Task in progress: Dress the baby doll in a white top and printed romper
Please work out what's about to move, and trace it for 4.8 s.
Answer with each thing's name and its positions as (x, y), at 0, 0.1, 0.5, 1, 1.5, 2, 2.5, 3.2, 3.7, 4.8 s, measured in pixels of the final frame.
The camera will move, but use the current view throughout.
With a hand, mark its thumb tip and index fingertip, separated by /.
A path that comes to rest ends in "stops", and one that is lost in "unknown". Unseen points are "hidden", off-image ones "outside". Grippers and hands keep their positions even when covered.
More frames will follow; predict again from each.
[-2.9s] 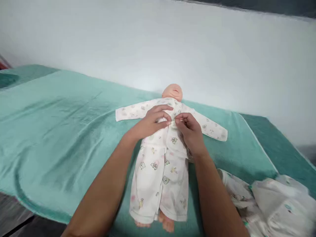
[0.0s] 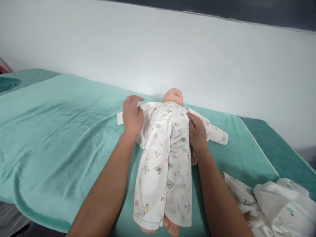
baby doll: (170, 117) (170, 117) (170, 117) (170, 117) (171, 118) (175, 119) (174, 119) (171, 115) (167, 118) (163, 117)
pastel bear-print baby shirt: (151, 125) (149, 131) (148, 129) (145, 124) (147, 127) (147, 128) (148, 129) (193, 132) (195, 135) (190, 136)
left hand: (138, 110)/(144, 104) (149, 112)/(158, 108) (154, 111)/(159, 105) (141, 108)/(146, 103) (139, 109)/(147, 106) (137, 109)/(143, 104) (142, 110)/(145, 102) (161, 110)/(169, 103) (190, 120)/(190, 118) (175, 106)/(177, 105)

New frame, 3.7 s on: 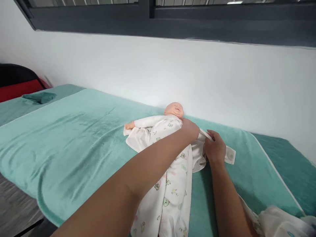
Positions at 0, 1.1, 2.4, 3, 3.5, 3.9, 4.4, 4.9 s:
baby doll: (170, 130) (164, 131) (159, 131) (161, 140) stops
pastel bear-print baby shirt: (198, 150) (192, 151) stops
pastel bear-print baby pants: (167, 181) (167, 181) (155, 179) (155, 182) (157, 185) (154, 191) (154, 189) (153, 199)
left hand: (193, 135)/(194, 132) (176, 121)/(178, 120) (167, 122)/(160, 130) (152, 146)/(147, 141) (145, 147)/(145, 143) (146, 160)/(139, 159) (147, 172)/(141, 165) outside/(141, 176)
right hand: (208, 139)/(207, 130) (186, 133)/(185, 125) (177, 132)/(184, 144) (173, 160)/(181, 163) (177, 156)/(180, 161) (167, 174)/(173, 180) (164, 193)/(173, 183) outside/(170, 190)

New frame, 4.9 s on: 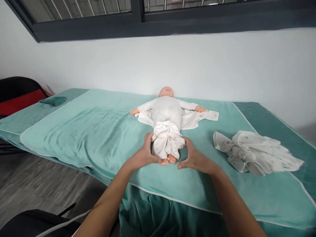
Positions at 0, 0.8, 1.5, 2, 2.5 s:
pastel bear-print baby pants: (167, 140) (169, 164) outside hidden hidden
left hand: (164, 159)/(157, 132) (160, 166)/(161, 150) unknown
right hand: (174, 165)/(177, 136) (176, 166)/(179, 168) unknown

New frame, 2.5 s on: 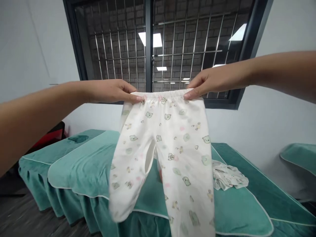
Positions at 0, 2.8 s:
pastel bear-print baby pants: (163, 145) (147, 161)
left hand: (132, 90)/(136, 105) (139, 148)/(137, 146)
right hand: (236, 46)/(212, 79) (156, 137)/(159, 140)

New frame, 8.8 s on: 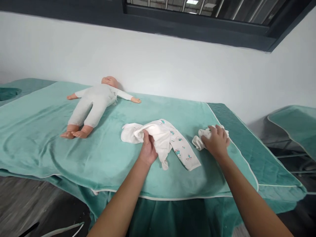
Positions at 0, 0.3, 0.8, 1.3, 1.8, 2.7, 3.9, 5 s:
white baby top with teal motifs: (160, 137) (145, 131) (149, 114) (160, 134) (167, 132) (169, 126) (160, 135) (161, 124)
crumpled printed romper: (210, 138) (216, 143) (225, 152) stops
left hand: (144, 127)/(158, 123) (125, 112)/(141, 110) (182, 132)/(176, 127) (159, 132)/(160, 129) (153, 127)/(155, 116) (151, 102)/(150, 101) (147, 125)/(149, 120) (151, 109)/(145, 103)
right hand: (202, 135)/(206, 128) (217, 140)/(217, 132) (206, 132)/(209, 120) (174, 127)/(174, 119) (191, 128)/(190, 116) (183, 112)/(189, 112) (165, 126)/(162, 119) (169, 115)/(171, 109)

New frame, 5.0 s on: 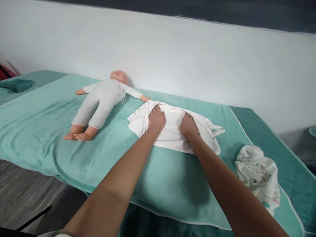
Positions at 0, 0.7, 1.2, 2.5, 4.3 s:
baby doll: (107, 94) (107, 94) (107, 94) (107, 94) (130, 92)
left hand: (162, 111)/(156, 104) (163, 109)/(158, 102) (163, 112)/(157, 109) (169, 135)/(165, 126) (117, 88)/(123, 92)
right hand: (183, 120)/(185, 111) (180, 116)/(188, 109) (180, 117)/(185, 112) (175, 131)/(180, 123) (132, 69)/(139, 74)

